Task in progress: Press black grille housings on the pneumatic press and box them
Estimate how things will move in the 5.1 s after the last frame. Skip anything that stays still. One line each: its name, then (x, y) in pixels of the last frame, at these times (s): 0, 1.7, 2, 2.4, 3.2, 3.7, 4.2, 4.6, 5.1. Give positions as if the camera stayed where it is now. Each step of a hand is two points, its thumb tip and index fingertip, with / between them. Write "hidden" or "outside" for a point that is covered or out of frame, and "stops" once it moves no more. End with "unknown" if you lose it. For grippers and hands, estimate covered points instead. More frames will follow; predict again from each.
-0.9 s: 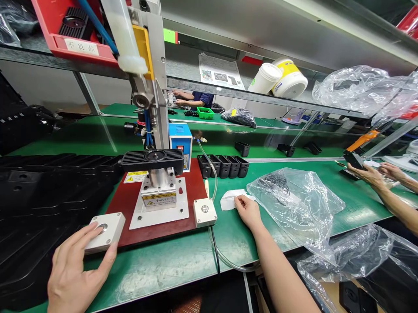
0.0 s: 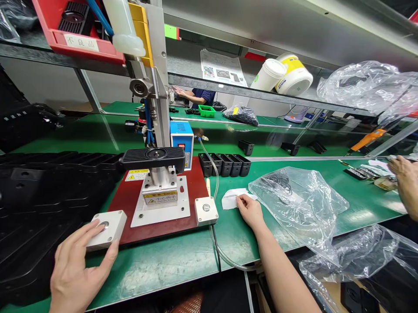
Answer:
black hollow plastic shell: hidden hidden hidden hidden (142, 274) outside (149, 166) (154, 147) (152, 148)

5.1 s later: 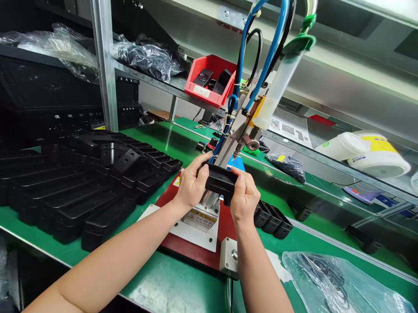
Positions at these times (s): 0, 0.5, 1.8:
black grille housing: (219, 187) (218, 187) (215, 281)
black hollow plastic shell: (221, 177) (220, 178) (221, 271)
left hand: (206, 165)/(213, 159) (206, 165)/(213, 165) (216, 309)/(210, 252)
right hand: (241, 175)/(229, 170) (244, 177)/(230, 173) (254, 269)/(235, 253)

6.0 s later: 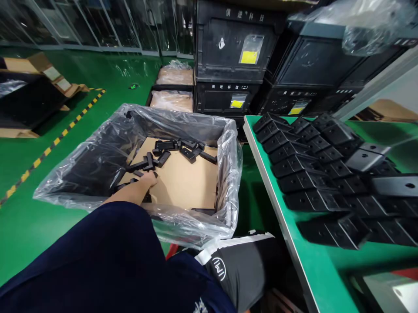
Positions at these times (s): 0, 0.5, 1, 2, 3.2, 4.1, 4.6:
black grille housing: hidden (204, 179) outside hidden hidden hidden hidden

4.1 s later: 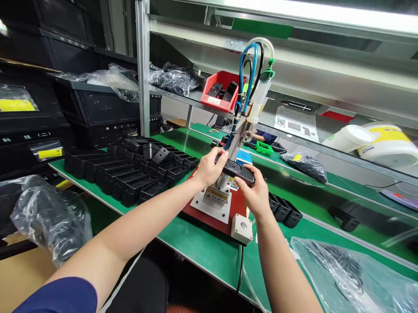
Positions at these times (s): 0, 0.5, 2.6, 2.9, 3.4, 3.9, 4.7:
thin black rubber ring: hidden hidden (297, 235) (233, 186) hidden hidden hidden
left hand: (226, 154)/(226, 157) (218, 156)/(223, 160) (180, 200)/(184, 192) stops
right hand: (235, 177)/(242, 166) (234, 170)/(236, 164) (292, 224)/(295, 224) (237, 181)/(232, 178) (228, 167)/(226, 167) (222, 175)/(219, 161) (238, 231)/(237, 220)

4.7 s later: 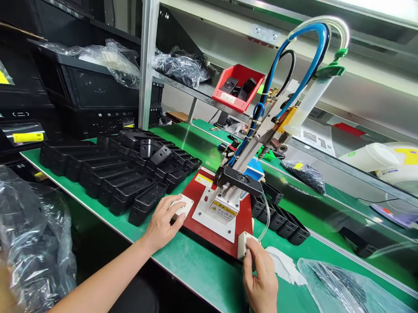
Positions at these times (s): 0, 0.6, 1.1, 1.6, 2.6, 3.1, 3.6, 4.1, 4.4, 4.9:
right hand: (247, 256)/(246, 242) (249, 251)/(250, 248) (268, 252)/(258, 249) (257, 251)/(253, 250) (255, 255)/(253, 251) stops

